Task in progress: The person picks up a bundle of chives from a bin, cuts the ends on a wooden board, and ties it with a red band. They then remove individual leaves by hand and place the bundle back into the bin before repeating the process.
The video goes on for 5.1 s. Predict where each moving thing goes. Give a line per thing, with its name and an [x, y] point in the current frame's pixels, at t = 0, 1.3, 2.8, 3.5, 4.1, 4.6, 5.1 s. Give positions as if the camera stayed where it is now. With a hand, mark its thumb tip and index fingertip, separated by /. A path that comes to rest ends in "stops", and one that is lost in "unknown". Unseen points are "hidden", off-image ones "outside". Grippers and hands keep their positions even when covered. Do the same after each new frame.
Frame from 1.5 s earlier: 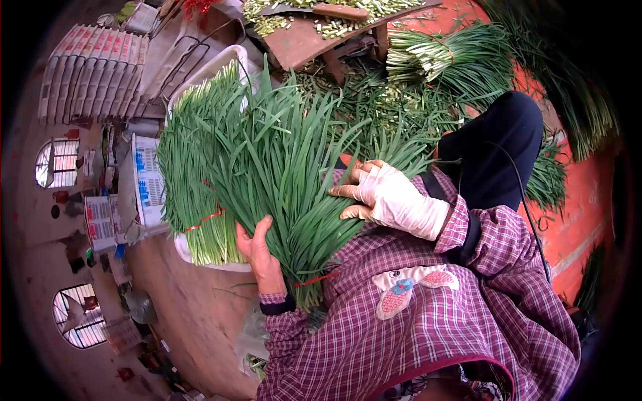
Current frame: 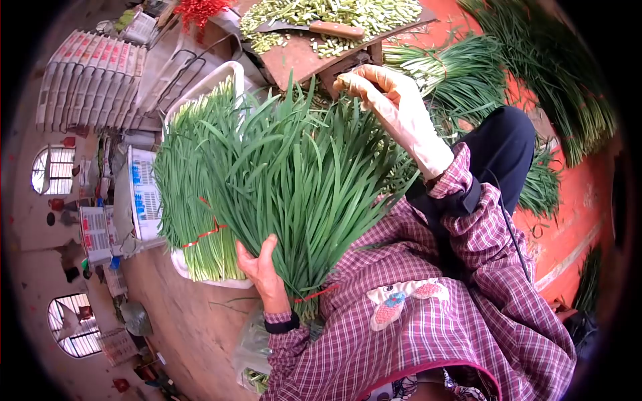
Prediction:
chive bundle tied with a red band: [296, 206] [302, 205] [309, 204] stops
right hand: [345, 80]/[339, 76] [292, 122]/[293, 116] [336, 127]/[342, 124] [359, 154]/[358, 142] [333, 133]/[340, 128] [326, 150]/[324, 145] [318, 150]/[314, 137]

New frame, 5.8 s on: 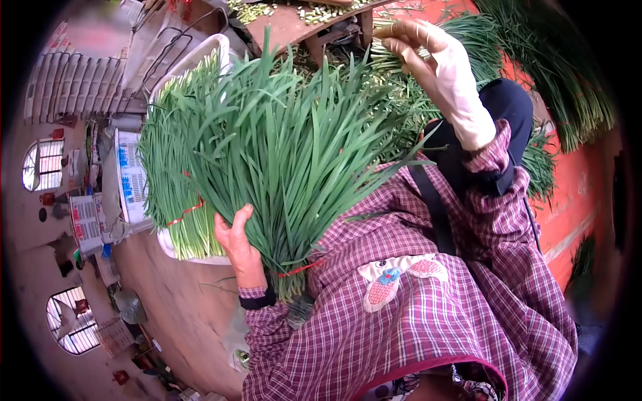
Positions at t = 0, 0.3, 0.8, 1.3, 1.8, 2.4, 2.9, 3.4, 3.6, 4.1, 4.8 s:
chive bundle tied with a red band: [283, 180] [245, 153] [246, 153] [246, 158] [248, 162] [248, 162] [244, 160] [245, 157] stops
left hand: [245, 206]/[229, 192] [212, 188]/[200, 171] [244, 181]/[201, 159] [222, 187]/[205, 168] [231, 187]/[208, 166] [227, 189]/[205, 171] [233, 188]/[208, 168] [240, 187]/[208, 168] stops
right hand: [389, 39]/[381, 34] [301, 182]/[280, 152] [264, 177]/[240, 150] [322, 138]/[321, 115] [264, 113]/[249, 105] [269, 110]/[268, 106] [268, 105]/[276, 101] [229, 81]/[228, 75] [230, 88]/[233, 84] [269, 1]/[264, 5] [224, 89]/[220, 93]

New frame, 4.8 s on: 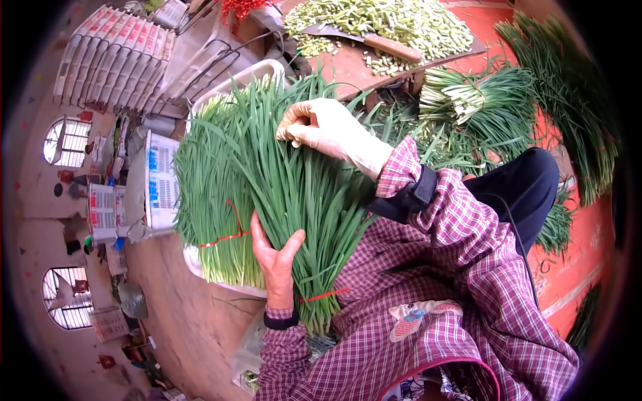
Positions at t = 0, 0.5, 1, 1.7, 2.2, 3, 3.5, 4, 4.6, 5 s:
chive bundle tied with a red band: [305, 199] [304, 201] [307, 206] [306, 206] [308, 202] [299, 205] [238, 159] [283, 128] [302, 207] [328, 222]
right hand: [292, 132]/[286, 134] [354, 45]/[338, 50] [297, 136]/[296, 136] [329, 196]/[333, 187] [341, 171]/[343, 164] [351, 186]/[363, 171] [319, 205]/[313, 170] [304, 216]/[310, 165] [352, 203]/[340, 189] [411, 157]/[404, 154]

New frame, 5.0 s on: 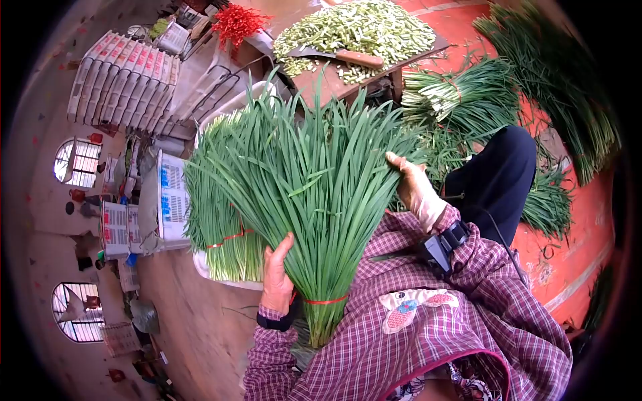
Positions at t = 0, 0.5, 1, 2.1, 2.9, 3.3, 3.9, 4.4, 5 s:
chive bundle tied with a red band: [316, 216] [333, 210] [335, 205] [345, 202] [353, 206] [356, 209] [357, 210] [356, 210] [371, 210]
left hand: [286, 234]/[286, 222] [310, 224]/[310, 214] [320, 225]/[323, 218] [344, 224]/[344, 217] [347, 221]/[348, 216] [350, 224]/[350, 218] [351, 223]/[350, 216] [352, 224]/[351, 218] [364, 225]/[358, 216]
right hand: [387, 152]/[383, 152] [353, 123]/[350, 109] [346, 130]/[351, 124] [349, 55]/[349, 48] [332, 147]/[337, 142] [341, 145]/[338, 134] [347, 152]/[347, 142] [340, 138]/[344, 130] [341, 154]/[343, 143]

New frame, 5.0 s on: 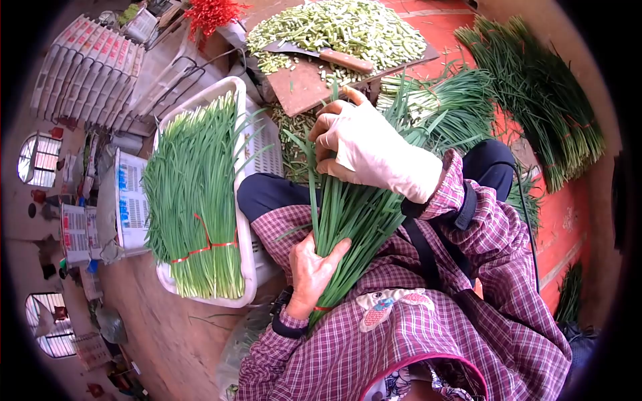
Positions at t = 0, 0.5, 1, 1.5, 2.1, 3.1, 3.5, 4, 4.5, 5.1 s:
chive bundle tied with a red band: [353, 223] [306, 222] [280, 223] [245, 195] [332, 121] [199, 141] [189, 160] [200, 172] stops
left hand: [346, 239]/[338, 228] [293, 233]/[291, 222] [242, 241]/[244, 229] [209, 201]/[212, 186] [176, 141]/[202, 100] [232, 183]/[210, 168] [222, 149]/[214, 145] [223, 141]/[219, 143] [252, 194]/[230, 184] [253, 200]/[230, 192]
right hand: [326, 166]/[328, 154] [312, 137]/[299, 106] [368, 148]/[364, 122] [329, 222]/[328, 187] [339, 97]/[304, 113] [368, 181]/[364, 169] [353, 216]/[328, 202] [342, 204]/[346, 184] [325, 191]/[343, 174] [353, 185]/[364, 172]

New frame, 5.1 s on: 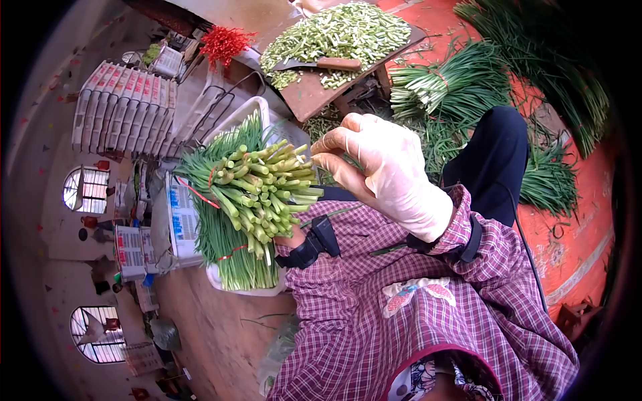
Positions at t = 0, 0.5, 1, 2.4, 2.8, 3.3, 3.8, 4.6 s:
chive bundle tied with a red band: [229, 178] [222, 197] [208, 205] [210, 199] [210, 211] [213, 210] [218, 202] [224, 179]
left hand: [278, 196]/[256, 191] [223, 170]/[219, 162] [215, 199]/[219, 172] [248, 211]/[241, 181] [246, 224]/[237, 195] [220, 195]/[224, 167] [248, 218]/[232, 191] [245, 197]/[217, 183]
right hand: [325, 161]/[331, 148] [361, 146]/[360, 138] [353, 215]/[347, 195] [304, 190]/[316, 168] [364, 176]/[366, 172] [330, 148]/[333, 141] [311, 176]/[318, 162] [342, 181]/[302, 165]

